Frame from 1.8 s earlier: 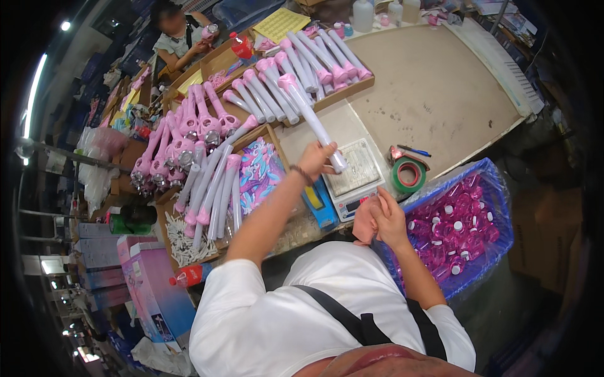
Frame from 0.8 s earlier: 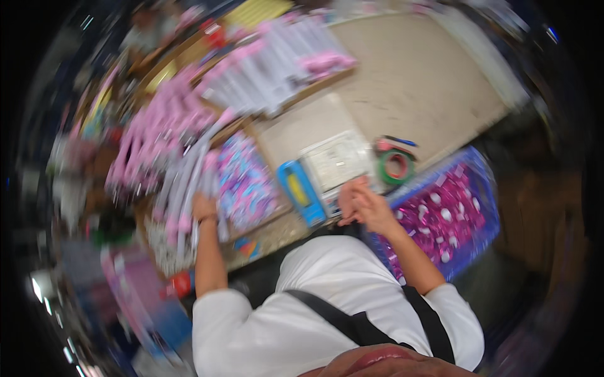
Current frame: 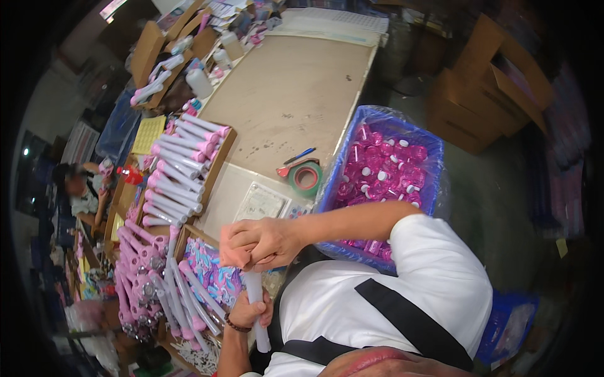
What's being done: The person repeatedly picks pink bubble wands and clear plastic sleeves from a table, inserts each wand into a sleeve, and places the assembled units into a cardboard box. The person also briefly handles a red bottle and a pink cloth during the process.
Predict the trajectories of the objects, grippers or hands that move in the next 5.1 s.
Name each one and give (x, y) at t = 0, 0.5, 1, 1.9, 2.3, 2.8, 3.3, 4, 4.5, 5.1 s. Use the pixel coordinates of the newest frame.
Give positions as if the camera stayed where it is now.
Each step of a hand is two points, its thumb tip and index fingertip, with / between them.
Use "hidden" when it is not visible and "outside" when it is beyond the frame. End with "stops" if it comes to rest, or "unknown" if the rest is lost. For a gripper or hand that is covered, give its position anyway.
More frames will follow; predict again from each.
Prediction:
salmon pink cloth: (234, 248) (231, 320) (184, 326) (238, 298) (291, 285) (259, 255) (270, 244) (269, 245) (269, 246) (283, 247)
translucent wand with pink end: (254, 297) (235, 331) (213, 328) (235, 286) (218, 285) (221, 256) (163, 219) (160, 212) (160, 212) hidden
translucent wand with pink end: (171, 253) (171, 253) (171, 253) (171, 253) (171, 253) (171, 253) (171, 253) (174, 259) (167, 252) (197, 319)
left hand: (266, 304)/(267, 299) (249, 334)/(237, 322) (237, 332)/(229, 327) (215, 300)/(205, 294) (169, 290)/(169, 280) (208, 248)/(215, 246) (169, 225)/(168, 226) (178, 241)/(172, 237) (165, 292)/(158, 276) (207, 340)/(184, 324)
right hand: (254, 266)/(255, 263) (211, 311)/(228, 317) (171, 298)/(168, 306) (220, 303)/(210, 289) (279, 284)/(268, 276) (248, 231)/(249, 238) (261, 222)/(259, 226) (263, 226)/(262, 227) (260, 228)/(256, 228) (272, 226)/(267, 227)

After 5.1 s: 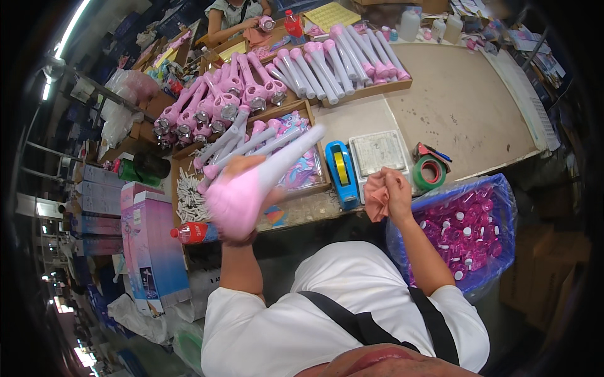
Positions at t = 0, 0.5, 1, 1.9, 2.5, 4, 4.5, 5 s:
salmon pink cloth: (376, 196) (282, 208) (258, 178) (275, 170) (294, 215) (365, 157) (310, 152) (326, 121)
translucent wand with pink end: (269, 172) (268, 241) (271, 210) (302, 156) (268, 159) (295, 75) hidden hidden
translucent wand with pink end: (269, 148) (269, 148) (269, 148) (269, 148) (269, 148) (269, 148) (267, 152) (242, 158)
left hand: (271, 199)/(269, 164) (295, 237)/(306, 224) (282, 212)/(287, 191) (304, 203)/(287, 188) (237, 118)/(249, 122) (306, 90)/(293, 82) (268, 151)/(261, 152) (249, 172)/(240, 161)
right hand: (388, 174)/(380, 170) (289, 207)/(286, 204) (282, 160)/(270, 162) (290, 147)/(288, 143) (281, 202)/(284, 197) (364, 175)/(347, 165) (307, 163)/(296, 140) (339, 132)/(324, 106)

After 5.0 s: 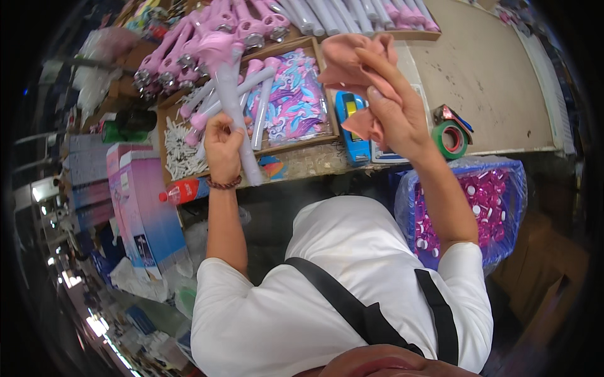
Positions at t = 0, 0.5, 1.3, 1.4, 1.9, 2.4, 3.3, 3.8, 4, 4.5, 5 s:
salmon pink cloth: (354, 75) (338, 247) (282, 101) (297, 90) (280, 119) (301, 186) (400, 178) (380, 142) (377, 139) (422, 108) (421, 181)
translucent wand with pink end: (232, 108) (318, 234) (305, 122) (309, 137) (310, 97) (286, 142) (344, 17) (331, 9) stops
translucent wand with pink end: (232, 95) (232, 95) (232, 95) (232, 95) (232, 95) (232, 95) (232, 95) (234, 96) (231, 99) (364, 122) (354, 232)
left hand: (241, 128)/(229, 114) (318, 256)/(331, 237) (306, 159)/(295, 132) (300, 197)/(305, 182) (318, 169)/(294, 148) (251, 101)/(265, 99) (346, 5)/(338, 5) (255, 86)/(251, 86) (251, 93)/(242, 91) (314, 185)/(315, 124) (320, 250)/(325, 244)
right hand: (371, 92)/(353, 53) (364, 268)/(369, 260) (334, 73)/(311, 75) (362, 58)/(321, 64) (286, 91)/(291, 94) (290, 186)/(290, 171) (420, 159)/(412, 159) (406, 133)/(397, 125) (399, 129)/(390, 122) (447, 111)/(435, 79) (429, 190)/(441, 193)

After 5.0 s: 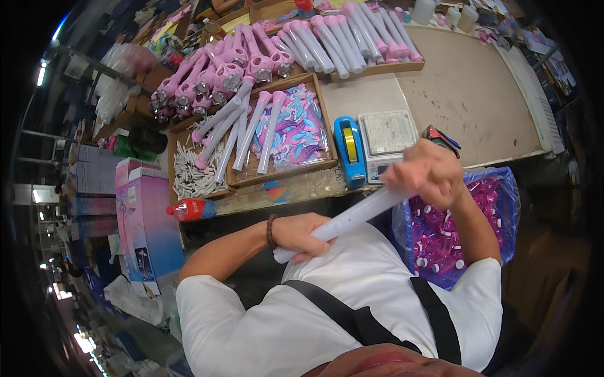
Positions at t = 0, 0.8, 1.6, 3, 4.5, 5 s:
salmon pink cloth: (408, 173) (295, 111) (338, 176) (391, 153) (294, 137) (277, 118)
translucent wand with pink end: (354, 216) (315, 136) (317, 141) (314, 32) stops
translucent wand with pink end: (270, 132) (270, 132) (270, 132) (270, 132) (301, 172) (286, 161)
left hand: (323, 252)/(328, 248) (313, 182)/(298, 162) (322, 123)/(323, 120) (300, 78)/(298, 78) (296, 200)/(294, 188) (291, 204)/(289, 201)
right hand: (415, 179)/(426, 182) (327, 97)/(325, 84) (327, 171)/(335, 161) (415, 140)/(402, 138) (335, 124)/(313, 128) (327, 93)/(294, 97)

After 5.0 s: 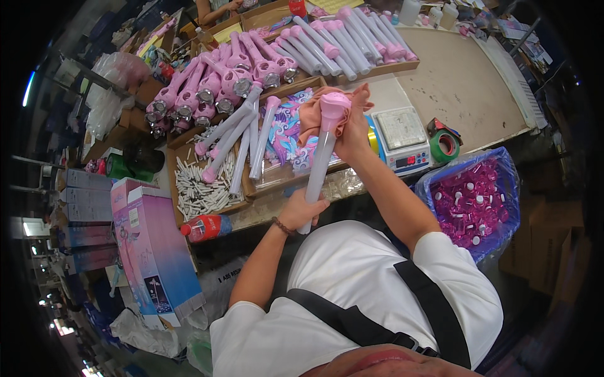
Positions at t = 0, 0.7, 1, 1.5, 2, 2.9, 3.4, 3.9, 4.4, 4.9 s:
salmon pink cloth: (316, 115) (348, 165) (395, 177) (410, 149) (405, 161) (418, 159) (401, 173) (344, 127) (345, 117) (352, 148)
translucent wand with pink end: (321, 160) (336, 158) (331, 135) (364, 95) (339, 45) hidden hidden hidden hidden hidden
translucent wand with pink end: (263, 138) (263, 138) (263, 138) (263, 138) (263, 138) (274, 131) (363, 219) (331, 171) (324, 138) (344, 132)
left hand: (328, 204)/(323, 202) (353, 127)/(347, 129) (290, 88)/(298, 96) (377, 88)/(372, 89) (349, 83)/(345, 80) (276, 139)/(273, 143) (366, 240)/(356, 241) (313, 194)/(305, 184) (327, 171)/(308, 161) (357, 201)/(341, 183)
right hand: (368, 90)/(332, 94) (337, 170)/(330, 149) (389, 187)/(382, 163) (408, 135)/(403, 135) (412, 146)/(407, 145) (422, 148)/(417, 148) (398, 188)/(392, 177) (366, 112)/(356, 123) (330, 126)/(329, 112) (346, 151)/(338, 138)

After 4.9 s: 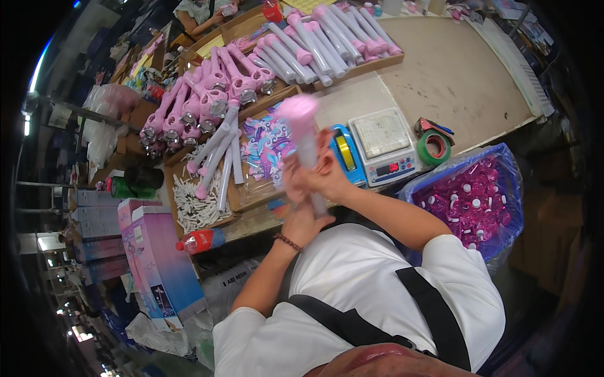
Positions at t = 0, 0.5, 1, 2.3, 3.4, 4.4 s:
salmon pink cloth: (307, 172) (366, 201) (411, 172) (377, 157) (317, 176) (269, 186)
translucent wand with pink end: (307, 151) (309, 153) (341, 91) hidden hidden hidden
translucent wand with pink end: (210, 146) (210, 146) (210, 146) (213, 146) (252, 219) (286, 151)
left hand: (329, 218)/(313, 199) (257, 118)/(276, 120) (345, 75)/(344, 82) (215, 135)/(220, 137) (261, 215)/(258, 206) (214, 250)/(192, 232)
right hand: (298, 178)/(294, 162) (358, 204)/(348, 184) (412, 160)/(417, 160) (403, 140)/(379, 137) (336, 154)/(315, 151) (276, 171)/(263, 169)

